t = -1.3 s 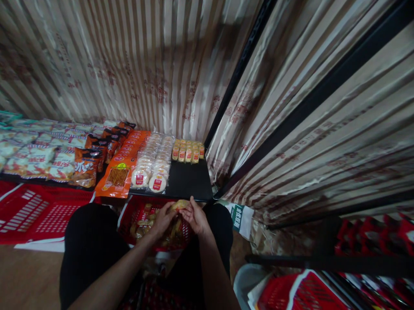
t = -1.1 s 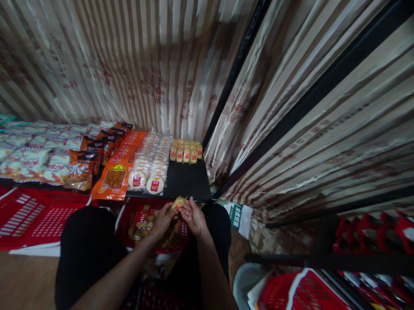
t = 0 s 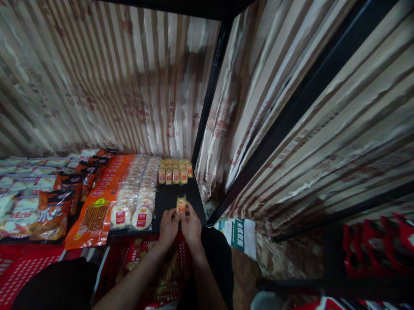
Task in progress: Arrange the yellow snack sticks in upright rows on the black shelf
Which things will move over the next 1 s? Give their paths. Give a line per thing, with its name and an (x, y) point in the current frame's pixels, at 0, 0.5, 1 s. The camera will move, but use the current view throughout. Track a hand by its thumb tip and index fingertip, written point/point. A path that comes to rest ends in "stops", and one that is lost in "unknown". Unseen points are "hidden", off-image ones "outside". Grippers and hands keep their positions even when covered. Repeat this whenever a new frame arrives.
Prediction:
yellow snack pack with red label: (182, 205) (188, 198) (194, 188)
left hand: (177, 214)/(179, 211) (183, 203)/(186, 202) (190, 194)/(191, 191)
right hand: (184, 212)/(186, 202) (190, 205)/(192, 196) (193, 196)/(198, 187)

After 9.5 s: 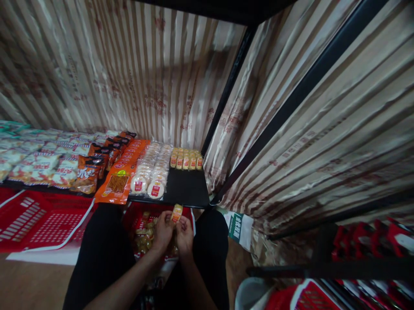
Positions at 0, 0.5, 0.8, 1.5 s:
yellow snack pack with red label: (177, 214) (179, 206) (182, 198) (183, 183)
left hand: (171, 221)/(173, 215) (176, 211)/(176, 207) (178, 203)/(180, 200) (180, 190)/(180, 186)
right hand: (177, 221)/(178, 217) (182, 212)/(182, 208) (184, 204)/(184, 201) (185, 188)/(186, 183)

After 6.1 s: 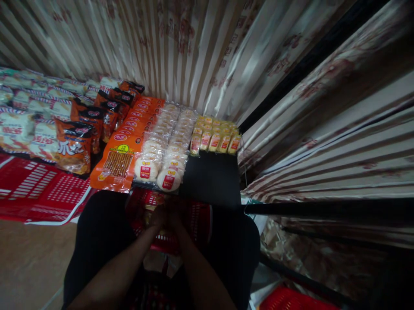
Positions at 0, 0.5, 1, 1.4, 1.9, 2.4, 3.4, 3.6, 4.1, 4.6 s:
yellow snack pack with red label: hidden hidden (176, 214) (176, 217) (180, 222) (185, 221) (199, 209) (202, 205) (210, 194) (211, 180)

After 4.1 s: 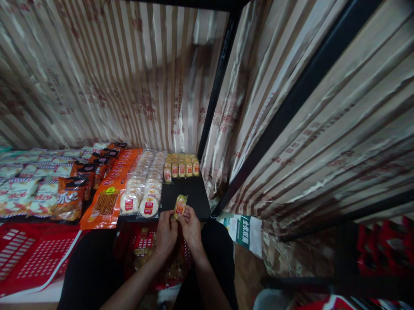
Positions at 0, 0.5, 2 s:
yellow snack pack with red label: (180, 207) (181, 199) (177, 178)
left hand: (173, 219)/(175, 213) (176, 209)/(177, 203) (178, 183)/(178, 180)
right hand: (180, 213)/(181, 206) (183, 204)/(183, 197) (180, 181)/(180, 179)

